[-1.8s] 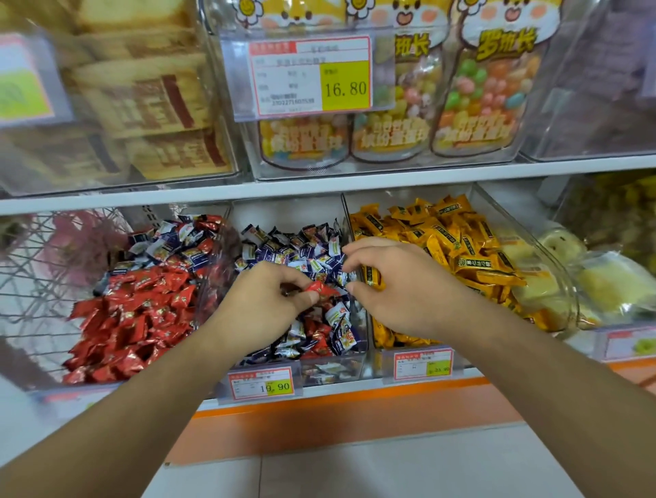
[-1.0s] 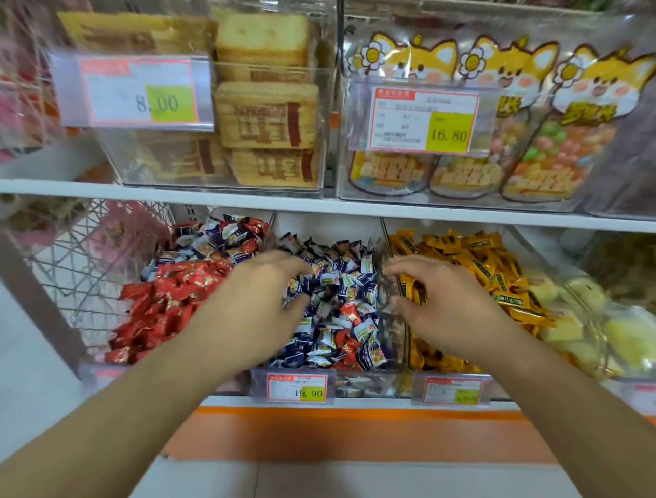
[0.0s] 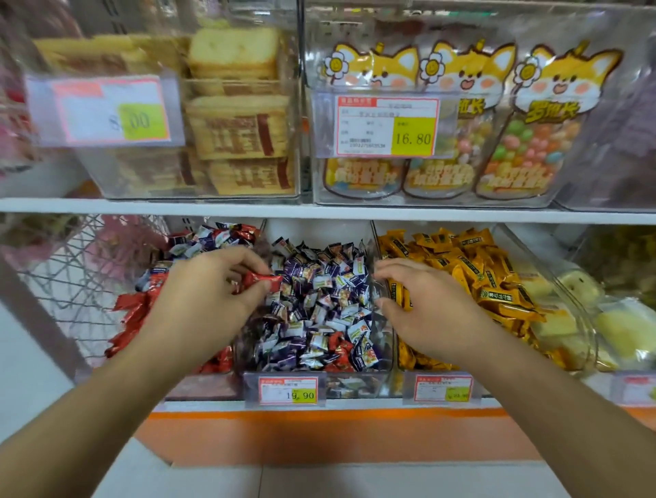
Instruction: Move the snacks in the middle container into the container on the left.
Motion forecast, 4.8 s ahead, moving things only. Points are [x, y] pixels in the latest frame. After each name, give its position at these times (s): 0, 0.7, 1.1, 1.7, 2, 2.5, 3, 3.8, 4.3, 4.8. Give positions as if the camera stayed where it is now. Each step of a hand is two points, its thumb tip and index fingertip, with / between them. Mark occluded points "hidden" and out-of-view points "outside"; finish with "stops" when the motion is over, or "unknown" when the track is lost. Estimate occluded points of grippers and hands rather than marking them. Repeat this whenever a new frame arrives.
red wrapped candy: [335, 341] hidden hidden [306, 297] [199, 275] hidden hidden hidden hidden hidden
red wrapped candy: [345, 350] [345, 350] [345, 350] [345, 350] [345, 350] [335, 331] [323, 310] hidden hidden hidden
left hand: [273, 286]/[271, 278] [342, 354]/[349, 332] [343, 349]/[354, 342] [313, 298]/[325, 278] [218, 278]/[226, 247] [346, 353]/[351, 327] [320, 309]/[321, 301] [334, 342]/[353, 315] [339, 307]/[345, 290] [337, 333]/[352, 326]

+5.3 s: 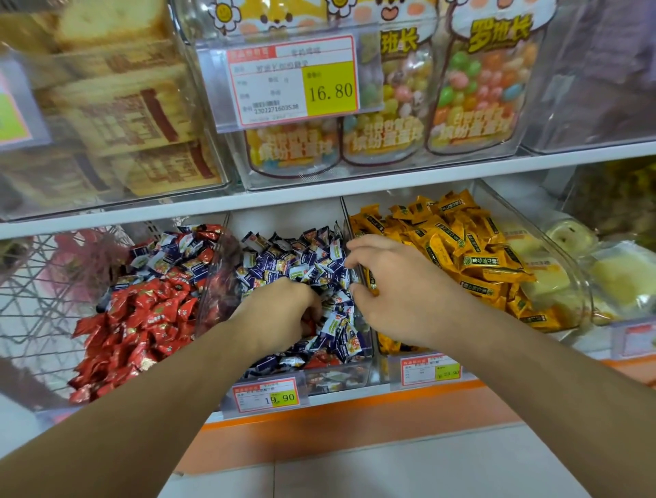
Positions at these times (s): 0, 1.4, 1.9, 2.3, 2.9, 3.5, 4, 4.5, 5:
red wrapped candy: hidden hidden [303, 321] [134, 288] hidden hidden hidden hidden hidden
red wrapped candy: [321, 359] [321, 359] [321, 359] [321, 359] [321, 359] [326, 352] [185, 263] hidden hidden
left hand: [302, 324]/[318, 318] [301, 328]/[311, 308] [297, 309]/[306, 311] [171, 269]/[178, 265] [315, 354]/[339, 343] [317, 355]/[324, 343] [180, 277]/[182, 262] [308, 341]/[323, 331] [319, 331]/[320, 333]
right hand: [352, 281]/[345, 258] [351, 283]/[345, 266] [353, 282]/[346, 262] [351, 287]/[343, 270] [352, 286]/[345, 271] [351, 287]/[342, 271] [347, 291]/[338, 275] [348, 294]/[339, 278] [353, 289]/[345, 276]

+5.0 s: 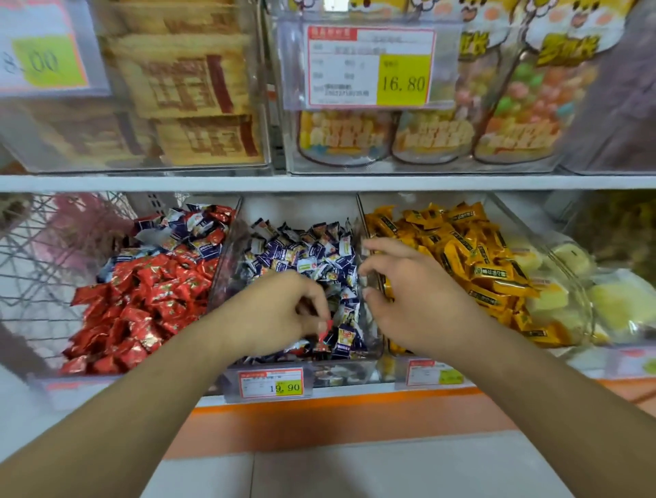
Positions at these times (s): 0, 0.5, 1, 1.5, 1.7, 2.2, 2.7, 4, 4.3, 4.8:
red wrapped candy: hidden hidden hidden [245, 287] [172, 268] hidden hidden hidden hidden hidden
left hand: [329, 325]/[329, 326] [186, 285]/[197, 261] [231, 310]/[245, 280] [254, 301]/[260, 278] [175, 271]/[180, 246] [229, 317]/[244, 265] [226, 323]/[243, 278] [226, 326]/[242, 271] [226, 324]/[242, 269] [228, 326]/[246, 273]
right hand: [367, 286]/[359, 272] [316, 322]/[288, 309] [309, 333]/[299, 345] [270, 285]/[263, 295] [275, 282]/[262, 285] [263, 342]/[256, 316] [309, 288]/[307, 288] [252, 298]/[255, 262] [273, 317]/[262, 291] [252, 284]/[274, 248]

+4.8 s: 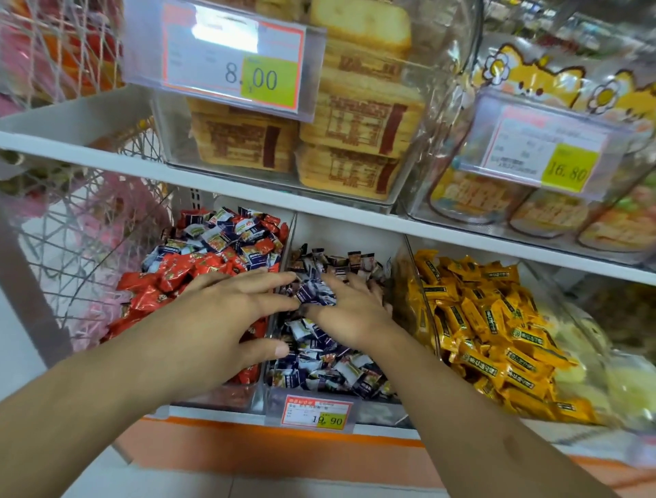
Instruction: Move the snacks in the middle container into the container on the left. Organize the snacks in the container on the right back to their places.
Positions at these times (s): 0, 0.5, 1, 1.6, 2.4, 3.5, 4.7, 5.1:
blue and white wrapped candy: hidden hidden hidden hidden hidden hidden [228, 251] [295, 285]
blue and white wrapped candy: hidden hidden hidden hidden hidden [222, 233] [312, 253] [352, 267]
left hand: [294, 347]/[313, 295] [346, 344]/[362, 300] [387, 360]/[389, 324] [386, 389]/[392, 346] [286, 314]/[299, 273] [165, 275]/[146, 216] [231, 250]/[235, 253] [298, 283]/[307, 269]
right hand: [298, 303]/[318, 269] [418, 325]/[395, 290] [433, 331]/[410, 315] [428, 328]/[406, 318] [389, 321]/[378, 290] [209, 241]/[201, 225] [306, 257]/[302, 246] [347, 264]/[339, 252]

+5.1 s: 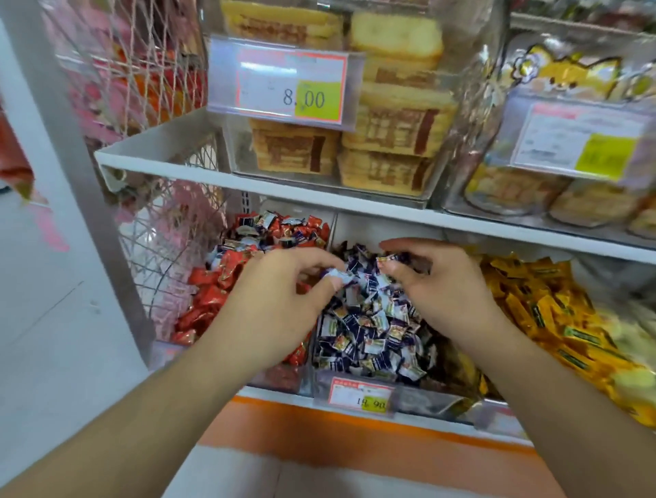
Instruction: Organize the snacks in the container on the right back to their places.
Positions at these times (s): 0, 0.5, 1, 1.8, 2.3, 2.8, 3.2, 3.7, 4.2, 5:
blue and white wrapped candy: hidden hidden [256, 221] [266, 212] [311, 240] [403, 256] [400, 281] hidden hidden hidden
blue and white wrapped candy: hidden hidden hidden hidden [293, 251] [347, 274] hidden hidden hidden hidden
left hand: [340, 275]/[348, 262] [269, 273]/[265, 223] [238, 274]/[188, 214] [232, 266]/[197, 214] [299, 259]/[295, 212] [360, 277]/[364, 244] [339, 293]/[361, 258] [247, 289]/[214, 219] [241, 295]/[196, 222] [241, 297]/[204, 229]
right hand: [385, 259]/[378, 248] [371, 278]/[359, 260] [237, 230]/[238, 209] [242, 216]/[269, 219] [298, 256]/[312, 229] [394, 263]/[394, 262] [393, 284]/[390, 276] [351, 288]/[342, 264] [248, 252]/[252, 233] [265, 254]/[256, 241]

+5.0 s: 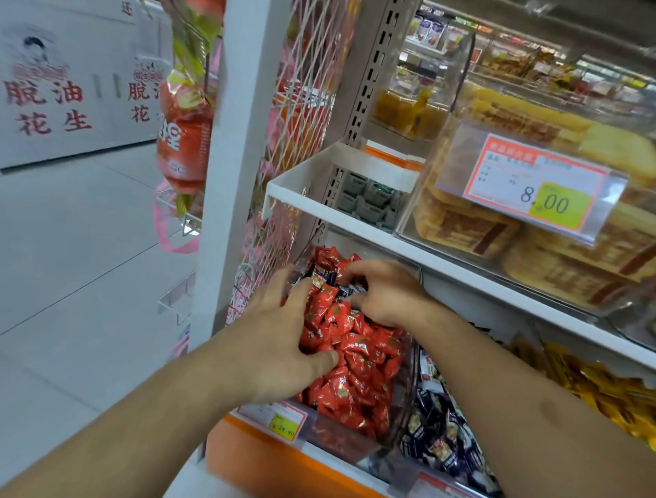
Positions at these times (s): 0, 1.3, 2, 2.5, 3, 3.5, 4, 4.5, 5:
blue and white wrapped candy: [352, 291] [493, 362] hidden hidden hidden hidden hidden hidden hidden
blue and white wrapped candy: hidden hidden hidden [365, 270] [440, 301] hidden hidden hidden hidden
left hand: [342, 351]/[310, 266] [442, 368]/[467, 338] [373, 342]/[365, 289] [342, 330]/[301, 251] [345, 338]/[303, 255] [345, 340]/[307, 256] [343, 339]/[306, 261] [367, 333]/[347, 265] [407, 312]/[406, 288]
right hand: [346, 298]/[341, 282] [502, 358]/[505, 346] [472, 358]/[456, 336] [360, 275]/[358, 267] [438, 311]/[440, 310] [393, 280]/[378, 269] [388, 281]/[382, 283] [461, 363]/[454, 327] [431, 368]/[419, 329]

